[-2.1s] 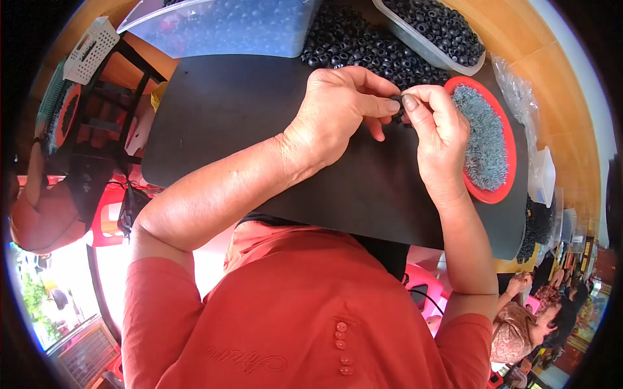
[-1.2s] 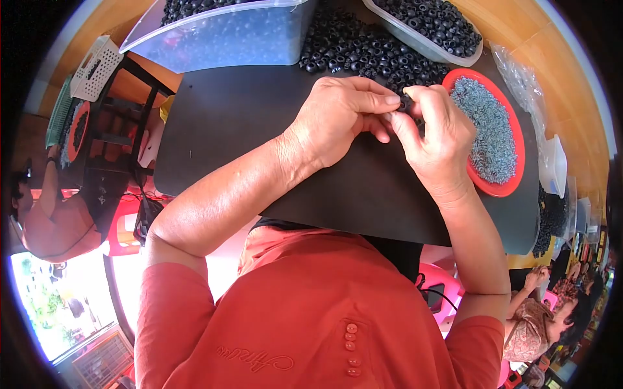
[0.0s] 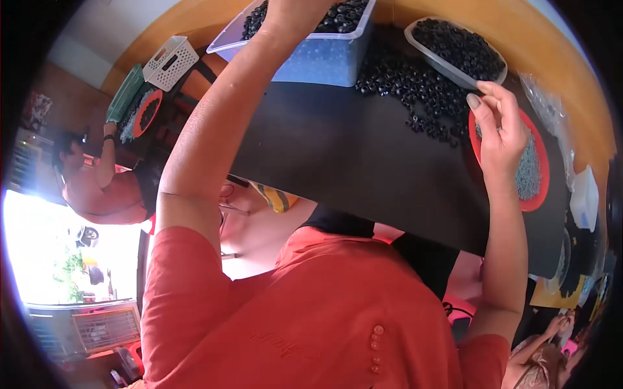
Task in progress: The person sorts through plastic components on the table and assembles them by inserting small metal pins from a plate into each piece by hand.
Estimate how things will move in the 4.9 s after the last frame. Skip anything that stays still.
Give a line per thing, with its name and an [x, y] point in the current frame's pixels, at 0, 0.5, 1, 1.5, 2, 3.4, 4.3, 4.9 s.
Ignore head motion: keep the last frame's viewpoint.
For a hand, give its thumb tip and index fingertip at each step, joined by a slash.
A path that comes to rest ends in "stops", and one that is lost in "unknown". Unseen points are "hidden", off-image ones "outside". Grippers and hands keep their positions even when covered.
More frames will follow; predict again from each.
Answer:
left hand: outside [398, 121]/[399, 109] [411, 115]/[417, 104] [413, 122]/[415, 111] [414, 122]/[420, 117] [429, 108]/[430, 99] [400, 77]/[399, 71] [413, 100]/[429, 107]
right hand: [473, 95]/[482, 85] [459, 109]/[464, 104] [459, 108]/[463, 105] [461, 109]/[466, 108] [459, 110]/[466, 108] [440, 115]/[442, 109] [459, 105]/[463, 104] [449, 108]/[447, 108]

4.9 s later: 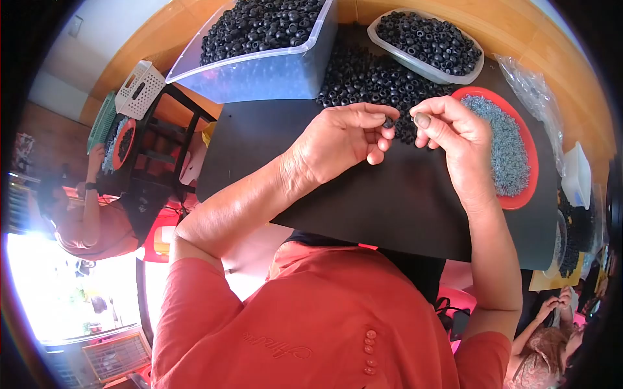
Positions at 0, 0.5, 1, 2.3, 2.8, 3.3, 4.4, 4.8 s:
black plastic bead: [388, 123] [394, 131] [391, 130] [390, 132] [390, 131] [396, 142] [391, 132] [389, 129]
small metal pin: [413, 119] [401, 124] [397, 126] [395, 128] hidden hidden hidden hidden
left hand: [377, 112]/[396, 116] [381, 125]/[395, 126] [377, 125]/[387, 118] [385, 133]/[388, 128] [381, 127]/[387, 128] [392, 145]/[397, 146] [398, 217]/[404, 212] [381, 128]/[389, 126]
right hand: [418, 116]/[415, 116] [406, 120]/[404, 118] [400, 125]/[401, 120] [400, 131]/[398, 122] [396, 128]/[391, 123] [403, 138]/[403, 133] [370, 127]/[370, 125] [400, 108]/[397, 100]

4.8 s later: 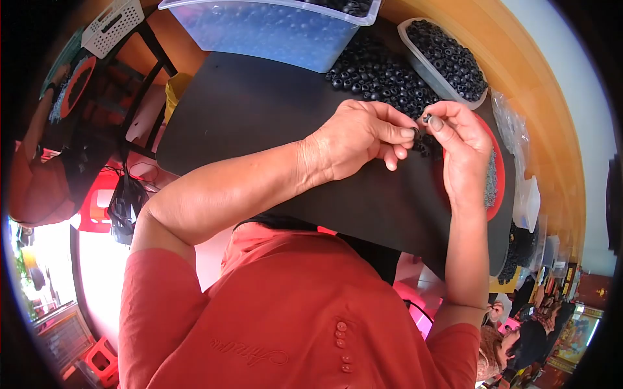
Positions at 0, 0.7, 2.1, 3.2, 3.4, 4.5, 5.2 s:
small black plastic cap: [427, 119] [415, 123] hidden hidden hidden hidden hidden
left hand: [409, 131]/[413, 130] [408, 127]/[406, 124] [403, 129]/[405, 133] outside [404, 37]/[402, 25] [397, 122]/[394, 125] [431, 231]/[446, 210]
right hand: [432, 118]/[430, 109] [418, 125]/[418, 117] [403, 141]/[414, 127] [423, 139]/[437, 128] [450, 131]/[462, 123] [412, 140]/[415, 127] [459, 117]/[459, 117]

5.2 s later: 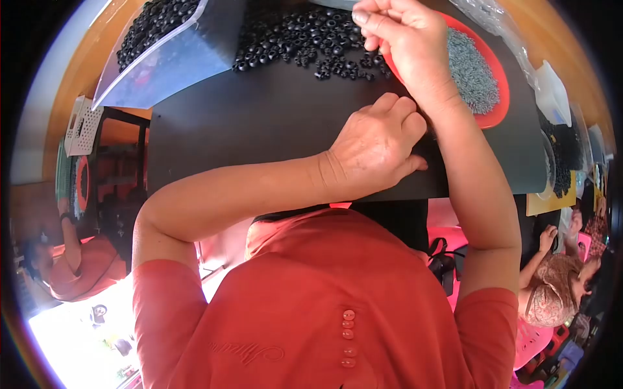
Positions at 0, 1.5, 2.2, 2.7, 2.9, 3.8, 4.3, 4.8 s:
small metal pin: hidden hidden hidden hidden hidden [349, 15] [354, 13] [335, 37]
left hand: [416, 165]/[418, 130] [441, 138]/[440, 122] [309, 62]/[325, 76] [303, 61]/[324, 72] [316, 51]/[336, 65] [303, 25]/[304, 17] [307, 27]/[306, 19] [308, 48]/[311, 47]
right hand: [358, 16]/[358, 16] [486, 139]/[489, 138] [322, 75]/[326, 71] [323, 67]/[330, 65] [335, 61]/[349, 54] [356, 17]/[362, 13] [358, 16]/[369, 13] [340, 39]/[349, 33]

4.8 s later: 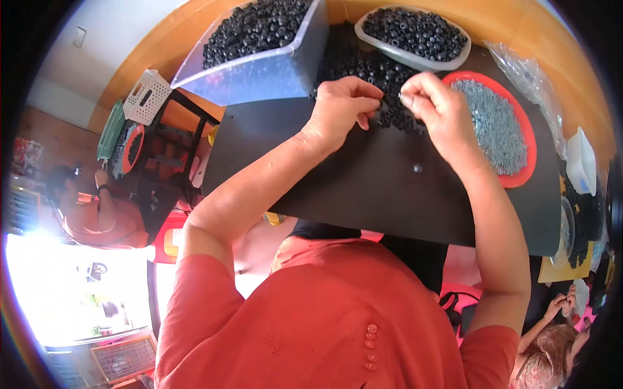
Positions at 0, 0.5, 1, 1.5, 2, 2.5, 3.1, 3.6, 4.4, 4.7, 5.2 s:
black plastic bead: [418, 169] [409, 180] [401, 191] [392, 201] [385, 109] [392, 104] [394, 114] [395, 113] [363, 83] stops
small metal pin: [400, 95] hidden hidden hidden [405, 94] [393, 103] [389, 109] hidden hidden hidden hidden
left hand: [377, 98]/[379, 97] [417, 253]/[455, 228] [405, 241]/[434, 188] [387, 211]/[399, 192] [373, 101]/[391, 104] [377, 94]/[393, 103] [380, 110]/[394, 116] [380, 109]/[393, 111] [347, 79]/[356, 82] stops
right hand: [404, 97]/[411, 94] [425, 79]/[431, 84] [422, 86]/[429, 85] [417, 91]/[421, 89] [409, 93]/[412, 94] [400, 101]/[403, 101] [391, 108]/[397, 111] [394, 104]/[395, 105] [485, 360]/[477, 330] [509, 362]/[510, 336] [499, 309]/[496, 282]

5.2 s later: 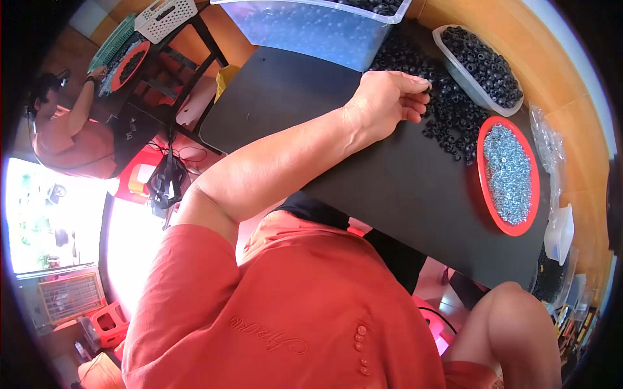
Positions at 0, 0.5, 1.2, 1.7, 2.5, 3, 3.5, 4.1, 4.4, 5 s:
black plastic bead: [428, 88] [430, 89] [418, 77] [406, 66] [405, 66] [410, 66] [424, 82] [432, 92] [429, 92] [430, 97]
left hand: [422, 79]/[427, 87] [421, 79]/[426, 88] [412, 68]/[418, 76] [397, 59]/[403, 65] [393, 55]/[408, 66] [399, 57]/[411, 65] [414, 74]/[422, 81] [425, 86]/[429, 89] [420, 86]/[424, 88] [422, 88]/[425, 93]
right hand: [525, 339]/[534, 321] [492, 317]/[493, 297] [538, 190]/[532, 169] [441, 114]/[441, 111] [393, 105]/[392, 99] [396, 108]/[395, 98] [446, 87]/[440, 80] [442, 86]/[437, 79] [438, 90]/[434, 84] [423, 106]/[433, 87]

